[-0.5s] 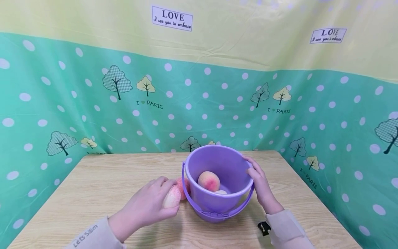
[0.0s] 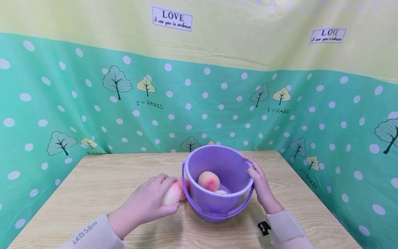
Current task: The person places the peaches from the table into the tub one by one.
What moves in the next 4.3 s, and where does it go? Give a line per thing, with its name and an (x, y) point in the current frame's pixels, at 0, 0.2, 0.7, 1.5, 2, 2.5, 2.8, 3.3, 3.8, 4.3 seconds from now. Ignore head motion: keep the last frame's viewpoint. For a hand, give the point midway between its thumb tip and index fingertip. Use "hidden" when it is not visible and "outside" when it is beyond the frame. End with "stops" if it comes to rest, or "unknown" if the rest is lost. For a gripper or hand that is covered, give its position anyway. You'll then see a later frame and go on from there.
white and pink peach: (170, 194) (171, 194) (171, 191) (171, 188) (174, 185) (173, 181) (173, 178) (174, 172) (175, 167) (180, 163)
left hand: (174, 194) (174, 193) (175, 191) (174, 188) (180, 185) (180, 180) (179, 178) (179, 171) (179, 165) (183, 161)

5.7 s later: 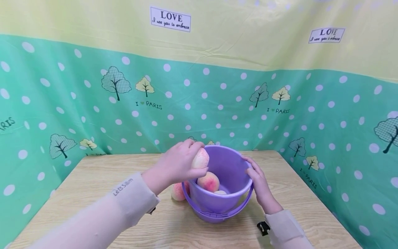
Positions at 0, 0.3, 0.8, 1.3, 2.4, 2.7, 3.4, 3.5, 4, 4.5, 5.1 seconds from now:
white and pink peach: (198, 160) (203, 160) (206, 162) (206, 163) (215, 166) (217, 166) (217, 168) (217, 169) (218, 170) (204, 188) (204, 188)
left hand: (202, 159) (207, 159) (210, 161) (211, 163) (220, 166) (221, 166) (221, 170) (221, 170) (222, 171) (221, 168) (215, 163)

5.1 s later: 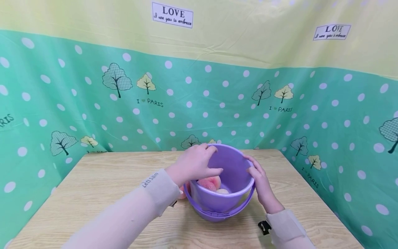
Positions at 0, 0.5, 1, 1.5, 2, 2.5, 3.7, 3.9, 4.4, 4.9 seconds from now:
left hand: (217, 162) (209, 159) (203, 157) (195, 158) (188, 156) (182, 158) (176, 166) (176, 169) (177, 175) (178, 178)

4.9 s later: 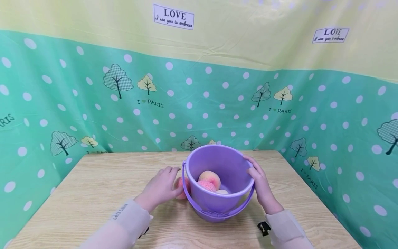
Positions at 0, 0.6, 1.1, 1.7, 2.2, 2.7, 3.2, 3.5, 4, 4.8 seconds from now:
left hand: (178, 179) (180, 181) (182, 183) (185, 185) (186, 185) (185, 186) (187, 188) stops

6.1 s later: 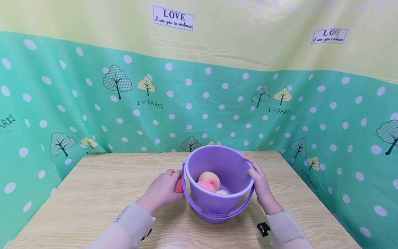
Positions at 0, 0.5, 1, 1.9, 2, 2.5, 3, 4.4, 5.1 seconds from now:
pink peach: (178, 185) (173, 184) (171, 184) (170, 185) (170, 185) (170, 185) (170, 183) (170, 180) (171, 175)
left hand: (181, 187) (176, 185) (174, 185) (173, 186) (173, 186) (172, 186) (173, 184) (173, 181) (175, 176)

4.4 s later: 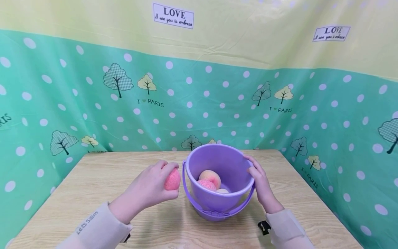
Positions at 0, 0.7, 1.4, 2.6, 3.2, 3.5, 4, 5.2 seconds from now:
pink peach: (170, 179) (172, 174) (175, 171) (180, 168) (183, 166) (186, 164) (192, 161) (207, 162)
left hand: (174, 180) (175, 174) (179, 172) (185, 168) (188, 166) (191, 164) (196, 162) (212, 162)

